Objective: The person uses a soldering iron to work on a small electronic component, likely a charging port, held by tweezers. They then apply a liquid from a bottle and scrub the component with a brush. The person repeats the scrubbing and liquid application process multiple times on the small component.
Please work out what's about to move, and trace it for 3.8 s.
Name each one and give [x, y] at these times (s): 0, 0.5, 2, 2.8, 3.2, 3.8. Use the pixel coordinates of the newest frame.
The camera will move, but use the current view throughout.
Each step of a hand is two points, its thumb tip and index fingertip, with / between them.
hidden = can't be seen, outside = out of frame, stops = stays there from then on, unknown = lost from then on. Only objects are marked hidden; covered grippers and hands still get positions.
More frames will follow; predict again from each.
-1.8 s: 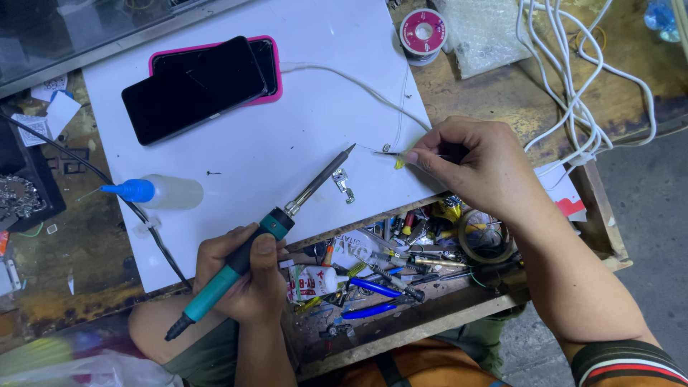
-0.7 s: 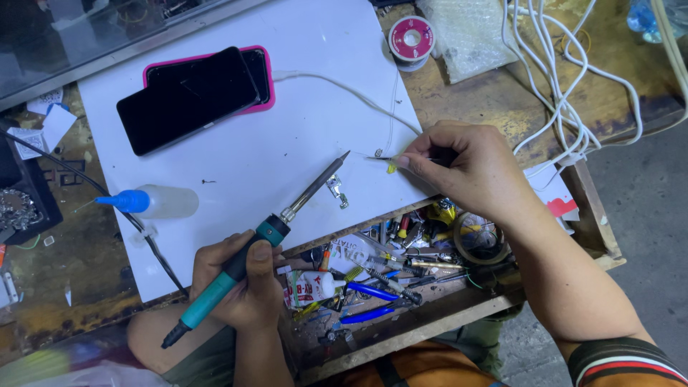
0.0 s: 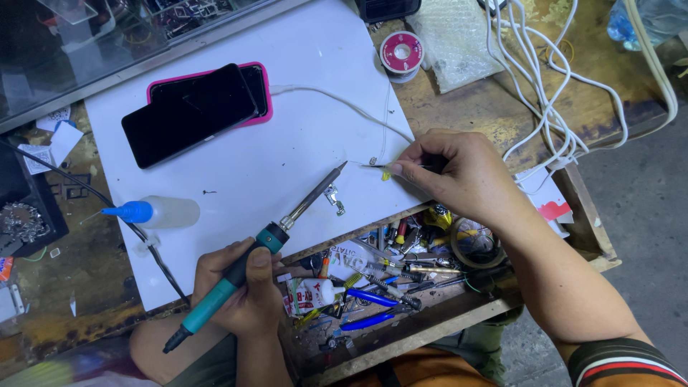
teal soldering iron: [257, 252] [233, 255] [240, 257] [252, 292] stops
metal tweezers: [403, 166] [418, 149] hidden [401, 186] [384, 202] [380, 206]
left hand: [258, 249]/[243, 248] [215, 261]/[213, 257] [230, 259]/[225, 258] [252, 297]/[240, 280] [251, 301]/[240, 281] [257, 306]/[241, 284]
right hand: [399, 169]/[405, 164] [416, 155]/[419, 147] outside [401, 193]/[395, 182] [389, 206]/[377, 196] [381, 214]/[367, 201]

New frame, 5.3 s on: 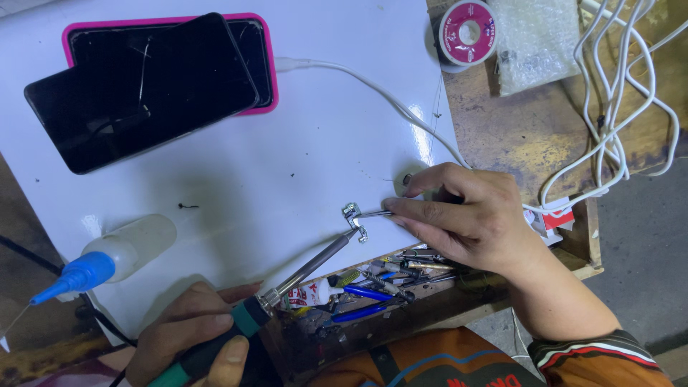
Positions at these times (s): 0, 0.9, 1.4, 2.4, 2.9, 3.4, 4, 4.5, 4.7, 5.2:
teal soldering iron: [239, 322] [224, 328] [229, 327] [226, 326] [223, 327] [214, 327] [222, 314] stops
left hand: [243, 332]/[225, 315] [220, 332]/[203, 317] [230, 335]/[214, 314] [226, 331]/[212, 314] [218, 333]/[206, 317] [212, 335]/[193, 316] [220, 324]/[203, 305] [220, 326]/[206, 308] [219, 325]/[207, 308] [219, 320]/[207, 305]

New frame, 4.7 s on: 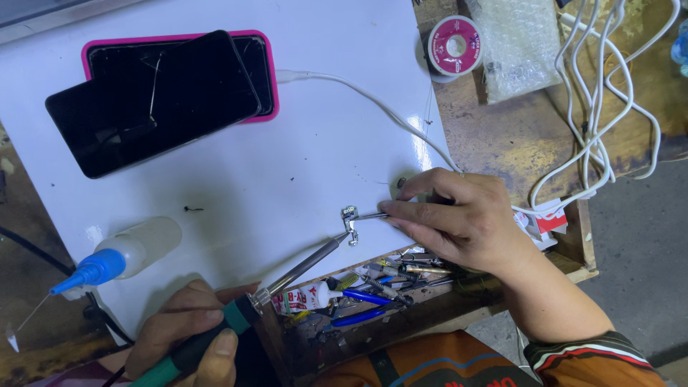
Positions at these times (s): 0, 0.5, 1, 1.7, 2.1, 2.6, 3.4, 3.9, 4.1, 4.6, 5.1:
teal soldering iron: [228, 322] [229, 322] [233, 316] [228, 317] [231, 318] [231, 319] [230, 318] [217, 316] [202, 385] outside outside
metal tweezers: [400, 213] [403, 215] [402, 213] [399, 212] [399, 212] [399, 212] [399, 213] [401, 206] [431, 206] [453, 204] [415, 192]
small charging port circuit board: [349, 225] [364, 227] [354, 227] [352, 225] [352, 224] [351, 222] [354, 225] [358, 232] [383, 248] stops
left hand: [225, 328]/[214, 312] [225, 325]/[213, 309] [235, 323]/[216, 307] [226, 325]/[212, 305] [228, 323]/[218, 309] [228, 322]/[217, 307] [226, 323]/[216, 306] [216, 325]/[205, 298] outside outside outside
right hand: [396, 221]/[388, 208] [397, 226]/[388, 210] [398, 225]/[389, 208] [394, 222]/[387, 205] [396, 223]/[387, 206] [394, 223]/[385, 207] [395, 223]/[386, 206] [403, 216]/[392, 200] [433, 215]/[425, 197] [455, 213]/[453, 195] [419, 200]/[410, 179]

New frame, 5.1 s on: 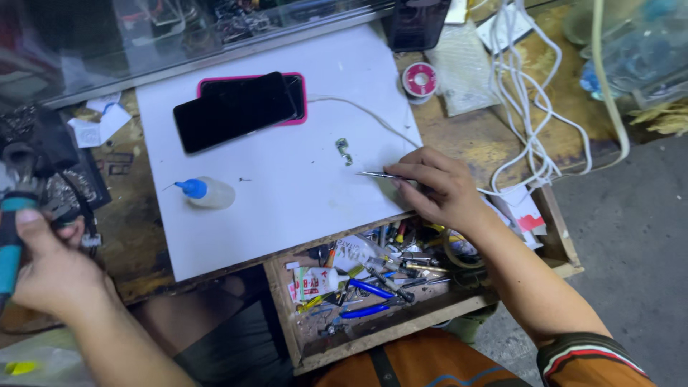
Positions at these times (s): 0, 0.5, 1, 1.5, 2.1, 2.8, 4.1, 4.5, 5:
metal tweezers: [396, 177] [399, 122] [375, 133] [373, 179] [383, 192] [337, 242] [346, 284] stops
small charging port circuit board: [343, 151] [343, 151] [346, 156] [340, 206] [353, 216] [353, 239] [365, 202] [370, 199] [373, 200]
squeeze bottle with blue needle cap: [209, 192] [209, 192] [209, 192] [209, 192] [209, 192] [209, 192] [200, 196] [282, 216] [296, 210]
left hand: [24, 215]/[27, 214] [114, 281]/[120, 271] [276, 267]/[275, 255] [340, 226]/[341, 220] [342, 229]/[345, 228] [333, 240]/[331, 230] [231, 192]/[197, 174] [276, 231]/[278, 197] [290, 220]/[304, 194]
right hand: [400, 185]/[390, 167] [383, 151]/[388, 126] [358, 152]/[366, 146] [369, 200]/[368, 198] [372, 218]/[375, 216] [356, 261]/[352, 246] [372, 225]/[371, 206] stops

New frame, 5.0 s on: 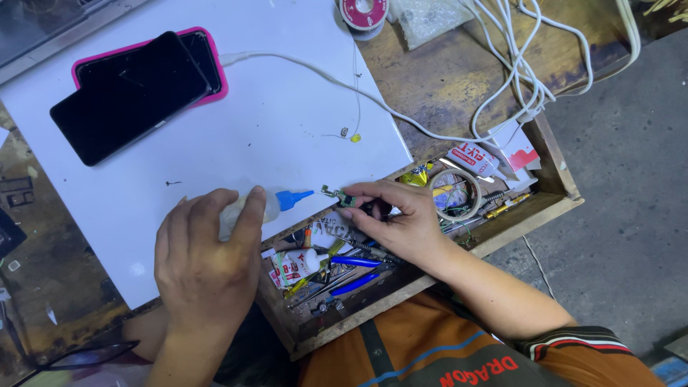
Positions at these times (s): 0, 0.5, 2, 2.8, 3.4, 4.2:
squeeze bottle with blue needle cap: [254, 209] [252, 210] [182, 205] [171, 224] stops
yellow toothbrush: [314, 270] [314, 270] [314, 270] [319, 267] [321, 274] [310, 213]
left hand: [249, 221]/[258, 190] [246, 222]/[258, 190] [219, 209]/[167, 194] [314, 296]/[311, 269] [316, 292]/[312, 278] [309, 238]/[308, 208]

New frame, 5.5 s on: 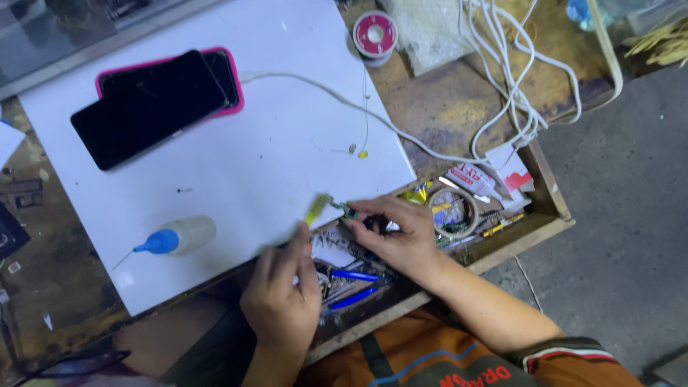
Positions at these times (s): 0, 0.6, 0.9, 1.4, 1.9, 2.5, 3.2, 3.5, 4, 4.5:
yellow toothbrush: [304, 228] [323, 235] [307, 229] [297, 228] [298, 228] [318, 237] [296, 231] [320, 239] stops
left hand: [303, 252]/[301, 225] [320, 262]/[320, 231] [304, 255]/[303, 227] [295, 255]/[290, 225] [296, 251]/[292, 223] [315, 263]/[316, 233] [302, 256]/[299, 226] [317, 262]/[317, 235] [311, 258]/[309, 228] [316, 256]/[315, 230]

